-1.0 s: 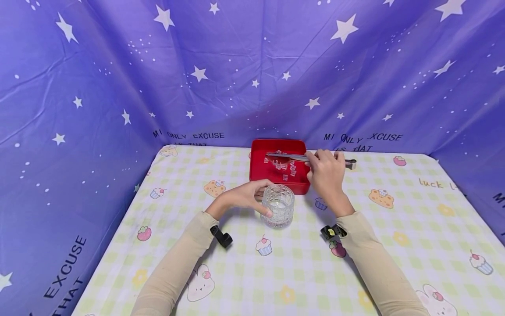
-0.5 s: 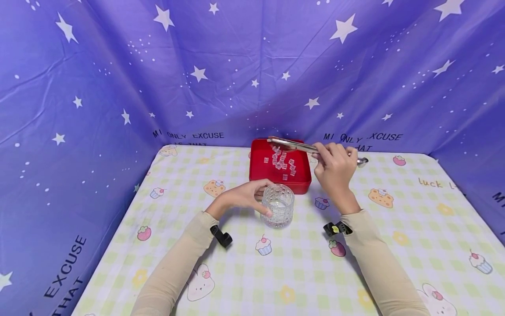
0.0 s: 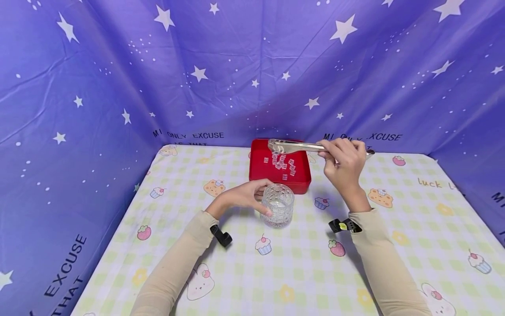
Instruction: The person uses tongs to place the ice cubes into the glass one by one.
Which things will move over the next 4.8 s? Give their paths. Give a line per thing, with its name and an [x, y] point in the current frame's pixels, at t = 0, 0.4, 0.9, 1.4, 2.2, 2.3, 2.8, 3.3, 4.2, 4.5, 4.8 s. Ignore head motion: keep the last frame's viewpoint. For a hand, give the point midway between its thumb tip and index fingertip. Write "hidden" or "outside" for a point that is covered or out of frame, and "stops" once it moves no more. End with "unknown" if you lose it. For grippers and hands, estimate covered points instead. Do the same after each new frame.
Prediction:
metal tongs: [317, 147] [325, 147] [322, 155] [318, 161] [312, 167] [313, 167] [312, 167] [312, 166] [317, 152] stops
clear ice cube: [280, 149] [283, 157] [281, 172] [281, 182] [280, 188] [280, 188] [279, 189] hidden hidden hidden hidden
right hand: [326, 143] [335, 142] [331, 151] [327, 157] [322, 164] [322, 164] [320, 165] [320, 165] [325, 152] stops

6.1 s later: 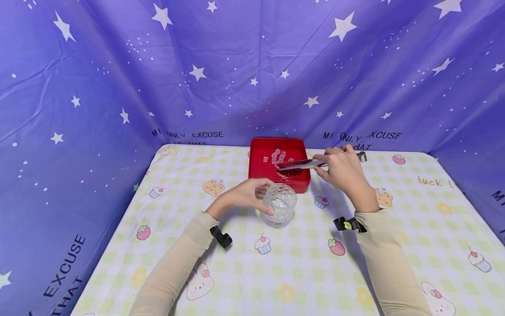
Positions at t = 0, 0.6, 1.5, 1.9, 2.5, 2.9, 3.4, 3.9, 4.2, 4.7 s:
metal tongs: [317, 162] [317, 164] [317, 164] [315, 164] [315, 163] [314, 162] [315, 159] [325, 152] [325, 154] [325, 161]
clear ice cube: hidden hidden hidden hidden hidden hidden hidden [283, 161] [280, 164] [281, 176]
right hand: [322, 162] [322, 164] [320, 165] [320, 163] [319, 163] [318, 162] [321, 158] [333, 151] [334, 154] [334, 162]

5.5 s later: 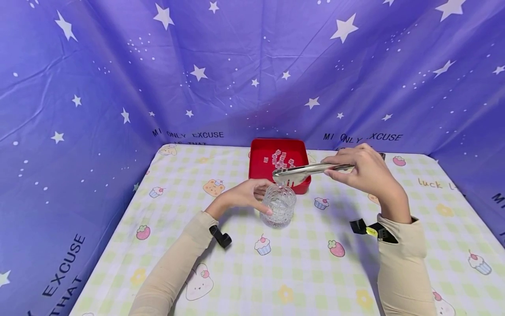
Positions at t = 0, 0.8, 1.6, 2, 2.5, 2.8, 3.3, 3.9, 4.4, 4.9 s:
metal tongs: [324, 168] [321, 171] [322, 167] [322, 157] [321, 149] [320, 149] [316, 155] [312, 159] stops
right hand: [333, 170] [328, 174] [327, 170] [329, 159] [328, 150] [326, 148] [322, 151] [318, 157] stops

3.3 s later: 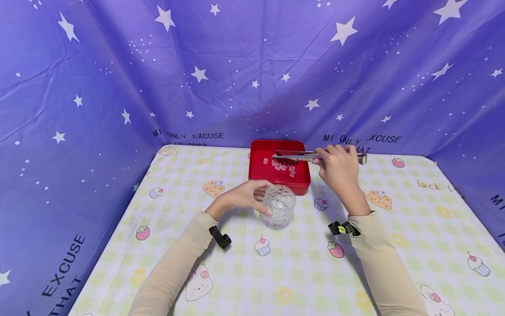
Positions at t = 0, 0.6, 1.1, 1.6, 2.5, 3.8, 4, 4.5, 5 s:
metal tongs: [316, 156] [311, 160] [310, 162] [309, 162] [308, 163] [320, 155] [325, 152] [331, 151] [335, 156]
clear ice cube: hidden hidden hidden hidden hidden [280, 156] [280, 154] [283, 156] [285, 167]
right hand: [322, 153] [318, 158] [316, 159] [316, 159] [317, 162] [329, 153] [334, 151] [341, 148] [347, 154]

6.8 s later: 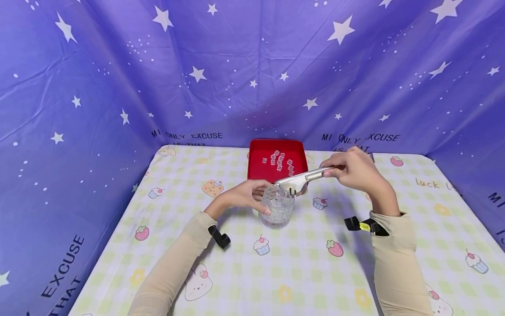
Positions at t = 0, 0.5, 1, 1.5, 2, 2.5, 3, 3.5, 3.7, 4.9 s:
metal tongs: [321, 172] [320, 173] [320, 161] [326, 150] [320, 152] [317, 157] [314, 159] stops
right hand: [330, 172] [328, 173] [328, 161] [334, 148] [328, 149] [323, 153] [320, 156] stops

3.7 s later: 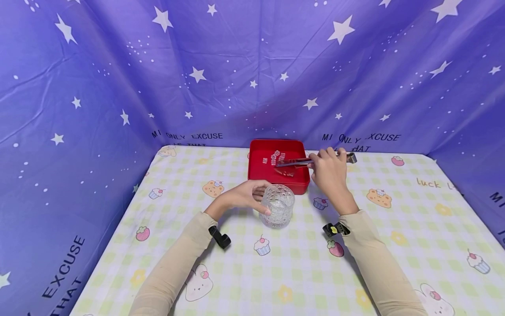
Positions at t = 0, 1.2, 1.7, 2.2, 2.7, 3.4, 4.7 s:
metal tongs: [312, 161] [312, 161] [313, 159] [321, 155] [328, 153] [330, 157] [322, 170]
clear ice cube: hidden hidden hidden [280, 158] [284, 155] [283, 163] [280, 187]
right hand: [318, 159] [319, 158] [321, 156] [330, 152] [338, 149] [340, 153] [331, 167]

